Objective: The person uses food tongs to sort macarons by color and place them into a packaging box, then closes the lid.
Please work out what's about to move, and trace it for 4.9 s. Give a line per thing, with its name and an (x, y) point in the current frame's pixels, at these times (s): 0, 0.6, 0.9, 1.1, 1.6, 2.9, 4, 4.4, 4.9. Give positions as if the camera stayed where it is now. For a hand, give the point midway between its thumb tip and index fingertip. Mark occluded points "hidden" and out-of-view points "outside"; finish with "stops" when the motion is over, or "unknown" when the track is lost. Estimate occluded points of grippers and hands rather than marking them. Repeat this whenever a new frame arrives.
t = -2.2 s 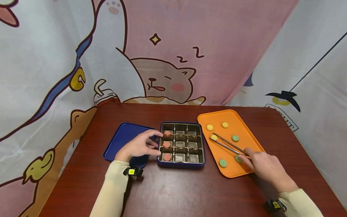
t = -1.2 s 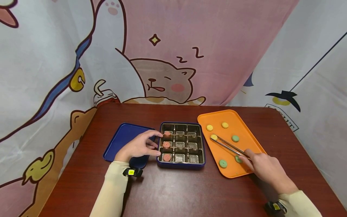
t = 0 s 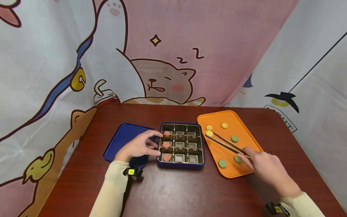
metal food tongs: (229, 145) (219, 152) (212, 155) (208, 157) (202, 160) (205, 156) (224, 139) (227, 136) (225, 137)
yellow macaron: (209, 133) (198, 141) (191, 145) (186, 149) (182, 153) (180, 158) stops
right hand: (246, 158) (237, 164) (230, 167) (226, 168) (221, 171) (224, 168) (243, 153) (244, 150) (241, 148)

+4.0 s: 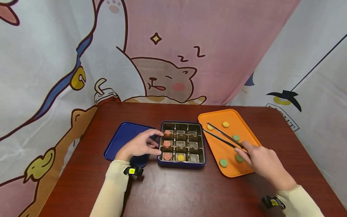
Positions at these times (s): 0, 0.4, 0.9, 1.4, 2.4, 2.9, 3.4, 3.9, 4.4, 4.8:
metal food tongs: (226, 139) (228, 135) (226, 136) (225, 136) (225, 137) (226, 138) (228, 137) (225, 137) (215, 141) (207, 146)
yellow macaron: (210, 127) (210, 127) (210, 127) (210, 127) (209, 127) (210, 127) (212, 126) (208, 125) (196, 130) (188, 136)
right hand: (244, 152) (246, 149) (243, 148) (240, 147) (238, 147) (239, 146) (243, 149) (241, 149) (232, 154) (225, 158)

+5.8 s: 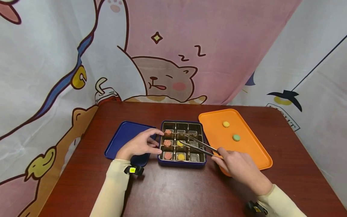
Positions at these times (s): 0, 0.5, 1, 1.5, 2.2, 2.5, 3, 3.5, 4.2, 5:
metal food tongs: (202, 146) (202, 147) (210, 143) (218, 139) (230, 134) (235, 134) (240, 133) stops
right hand: (221, 160) (222, 160) (228, 157) (236, 153) (248, 149) (252, 147) (256, 146) (255, 146) (253, 146) (252, 146)

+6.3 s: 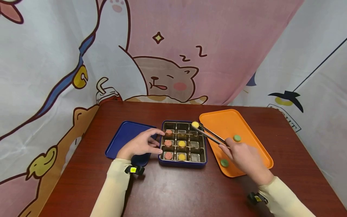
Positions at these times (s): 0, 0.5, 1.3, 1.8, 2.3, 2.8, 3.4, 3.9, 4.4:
metal food tongs: (212, 136) (204, 136) (201, 136) (206, 137) (224, 139) (239, 142) (253, 146) (254, 149) (255, 150)
yellow macaron: (195, 125) (187, 126) (183, 132) stops
right hand: (229, 149) (221, 148) (218, 148) (224, 150) (240, 153) (256, 156) (270, 159) (270, 163) (269, 163)

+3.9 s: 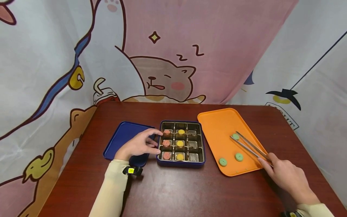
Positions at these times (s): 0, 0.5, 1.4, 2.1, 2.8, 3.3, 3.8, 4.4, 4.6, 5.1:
metal food tongs: (253, 148) (253, 149) (250, 148) (239, 150) (225, 157) (219, 162) (219, 162) (223, 162) (226, 162) (239, 163)
green macaron: (235, 137) (235, 137) (233, 135) (220, 137) (203, 145) (197, 153) (192, 157) stops
right hand: (268, 161) (267, 161) (265, 161) (255, 163) (241, 168) (238, 176) (237, 174) (243, 176) (246, 176) (258, 178)

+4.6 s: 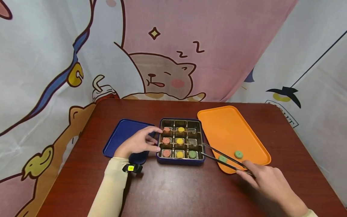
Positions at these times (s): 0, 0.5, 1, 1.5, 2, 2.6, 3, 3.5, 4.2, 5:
metal food tongs: (226, 160) (239, 161) (255, 164) (260, 168) (260, 168) (255, 164) (248, 160) (237, 153) (219, 148) (220, 145)
green macaron: (239, 154) (239, 154) (239, 154) (239, 154) (238, 154) (234, 150) (227, 146) (215, 142) (198, 139) (193, 141)
right hand: (246, 174) (258, 175) (272, 178) (278, 182) (277, 182) (271, 178) (266, 173) (256, 167) (237, 160) (238, 157)

